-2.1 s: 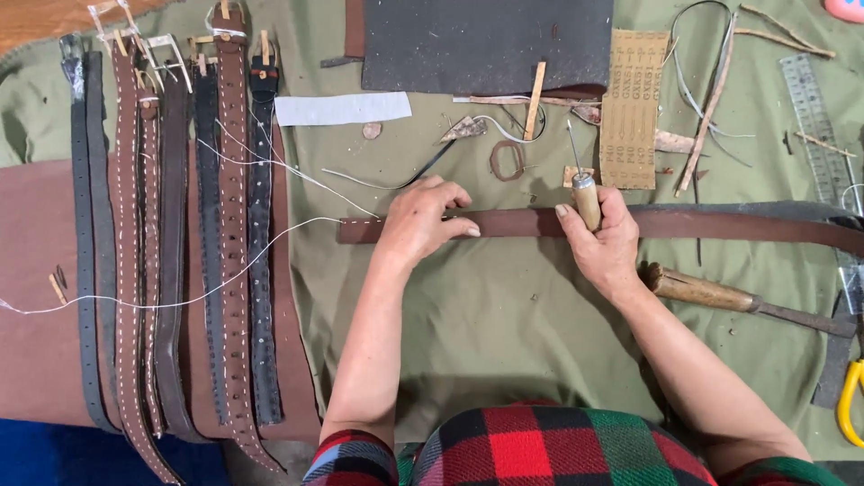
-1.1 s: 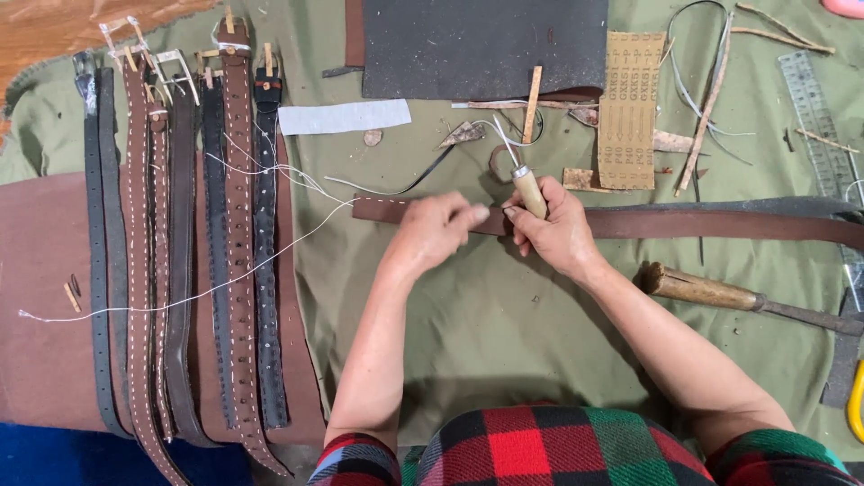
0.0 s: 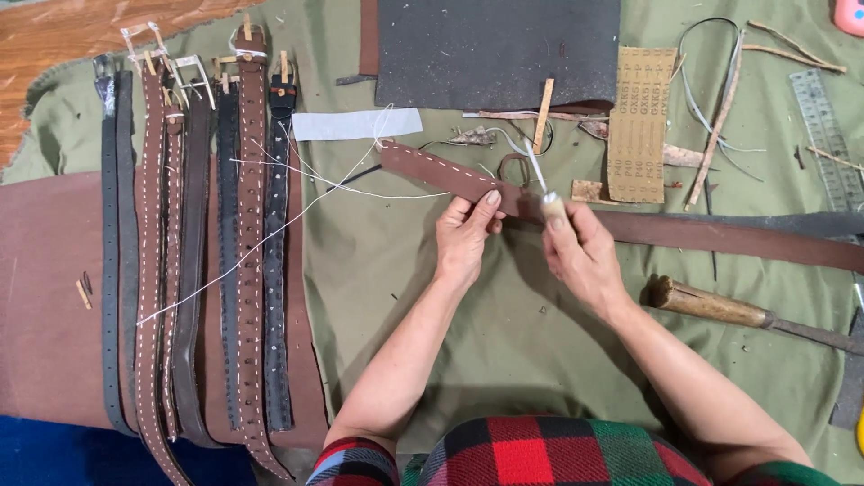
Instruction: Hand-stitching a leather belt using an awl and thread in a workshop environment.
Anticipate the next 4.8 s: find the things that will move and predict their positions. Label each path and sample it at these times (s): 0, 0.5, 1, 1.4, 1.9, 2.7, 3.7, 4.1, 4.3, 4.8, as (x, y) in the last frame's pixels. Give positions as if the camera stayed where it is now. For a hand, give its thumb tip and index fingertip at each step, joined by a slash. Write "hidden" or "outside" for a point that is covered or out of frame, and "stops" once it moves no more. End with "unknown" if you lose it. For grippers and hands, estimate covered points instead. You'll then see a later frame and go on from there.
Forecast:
stitching awl with pale wooden handle: (549, 198) (535, 227) stops
left hand: (496, 191)/(495, 195) (489, 188)/(485, 184) stops
right hand: (552, 213)/(541, 222) (540, 248)/(538, 244) (535, 250)/(536, 247) stops

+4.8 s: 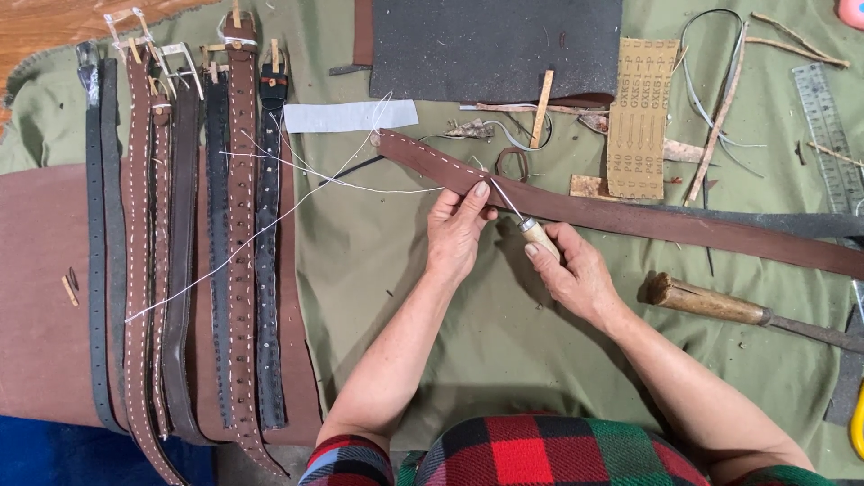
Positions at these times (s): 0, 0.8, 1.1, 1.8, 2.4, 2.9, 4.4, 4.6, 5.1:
right hand: (533, 247)/(533, 244) (532, 248)/(533, 246) (532, 248)/(532, 246) (532, 250)/(533, 248) (533, 251)/(534, 248) (534, 251)/(536, 247) (536, 259)/(541, 220) (534, 259)/(539, 219) (550, 244)/(525, 243)

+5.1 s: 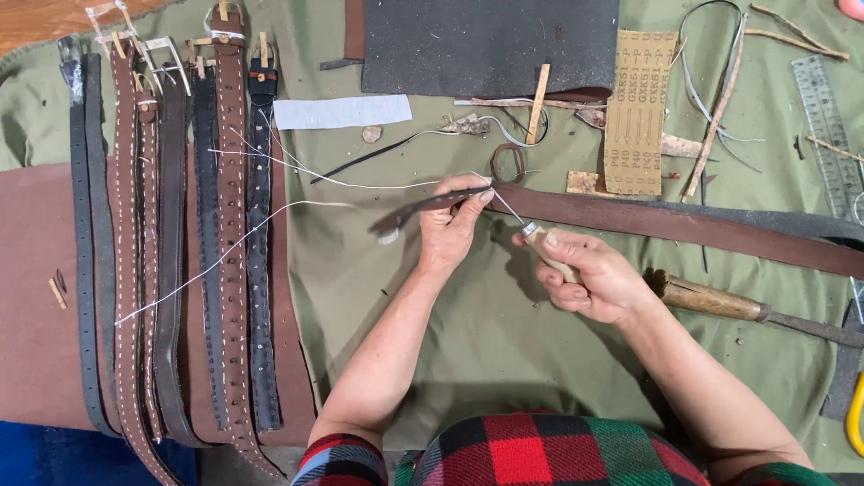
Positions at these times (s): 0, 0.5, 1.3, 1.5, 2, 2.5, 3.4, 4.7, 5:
right hand: (546, 238)/(520, 237) (537, 249)/(534, 232) (541, 244)/(528, 230) (533, 254)/(540, 217) (532, 253)/(536, 214) (539, 241)/(522, 230) (534, 255)/(530, 221) (544, 243)/(529, 221) (533, 246)/(526, 219)

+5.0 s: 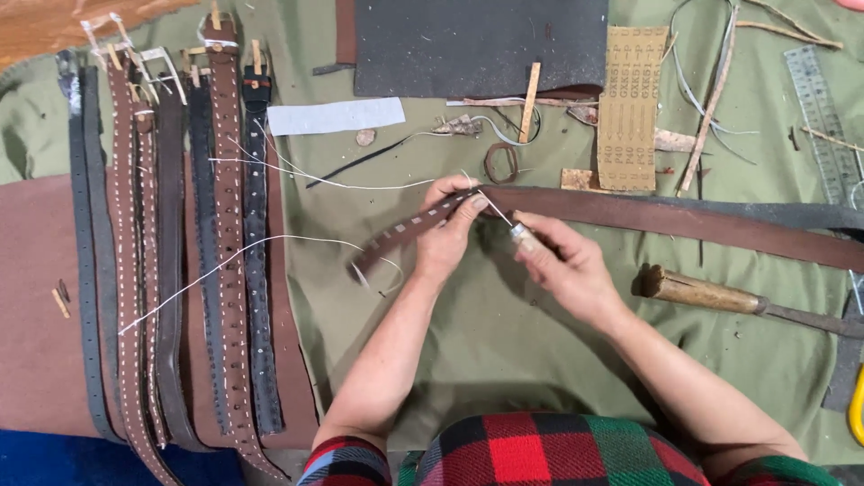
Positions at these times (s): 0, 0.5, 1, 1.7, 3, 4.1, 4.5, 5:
left hand: (480, 193)/(470, 182) (488, 197)/(478, 192) (494, 200)/(488, 192) (492, 203)/(486, 197) (489, 199)/(482, 194) (496, 205)/(489, 199) (487, 196)/(478, 193) (500, 275)/(502, 274)
right hand: (526, 246)/(519, 219) (539, 240)/(523, 225) (526, 247)/(525, 222) (535, 237)/(524, 240) (527, 238)/(526, 246) (516, 248)/(521, 222) (510, 241)/(499, 253) (528, 228)/(520, 253)

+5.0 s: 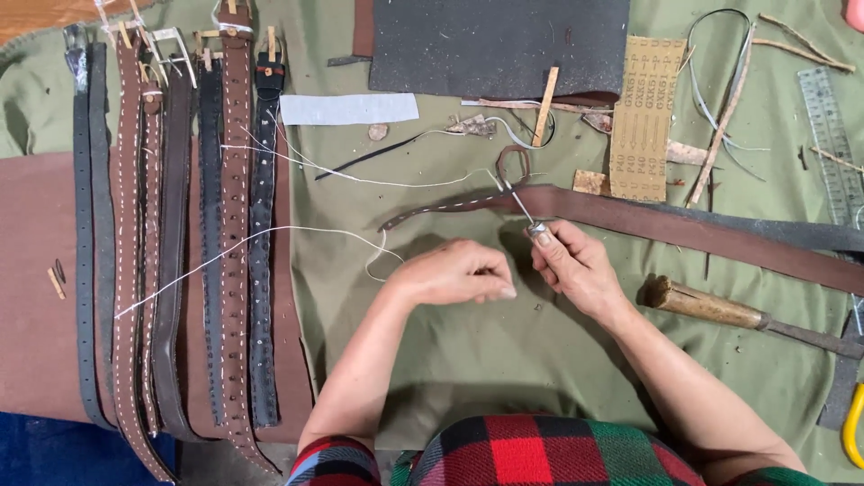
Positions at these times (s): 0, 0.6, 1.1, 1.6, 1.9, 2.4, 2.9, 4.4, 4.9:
stitching awl with pale wooden handle: (537, 231) (523, 249) (524, 248) (521, 250) (517, 253) (518, 253) (519, 252) (528, 241) (528, 242)
left hand: (509, 276)/(510, 275) (476, 207)/(490, 194) (473, 205)/(481, 204) (474, 203)/(479, 203) (476, 205)/(479, 204) (474, 204)/(478, 205) (476, 206)/(480, 208) (482, 204)/(478, 197) (482, 203)/(484, 195)
right hand: (540, 229)/(530, 255) (535, 247)/(524, 268) (535, 246)/(525, 272) (531, 250)/(520, 270) (522, 266)/(517, 266) (516, 268)/(520, 251) (519, 265)/(528, 251) (533, 248)/(524, 250) (535, 246)/(525, 252)

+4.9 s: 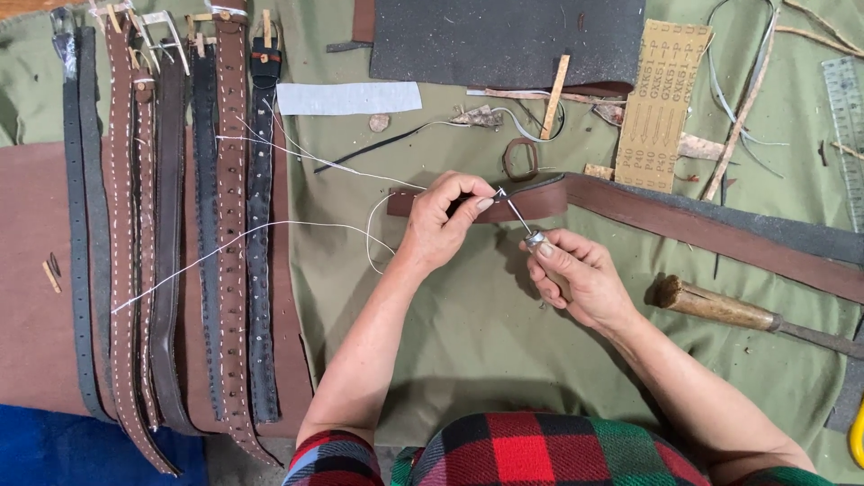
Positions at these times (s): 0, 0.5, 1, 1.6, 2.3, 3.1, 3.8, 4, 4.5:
left hand: (487, 198)/(489, 190) (492, 203)/(493, 195) (480, 206)/(483, 211) (483, 202)/(486, 208) (492, 199)/(492, 198) stops
right hand: (541, 243)/(531, 249) (540, 246)/(530, 251) (534, 258)/(524, 259) (531, 266)/(519, 258) (540, 254)/(536, 254) (527, 270)/(532, 246) (556, 242)/(523, 257) (557, 244)/(525, 259) (537, 266)/(535, 244)

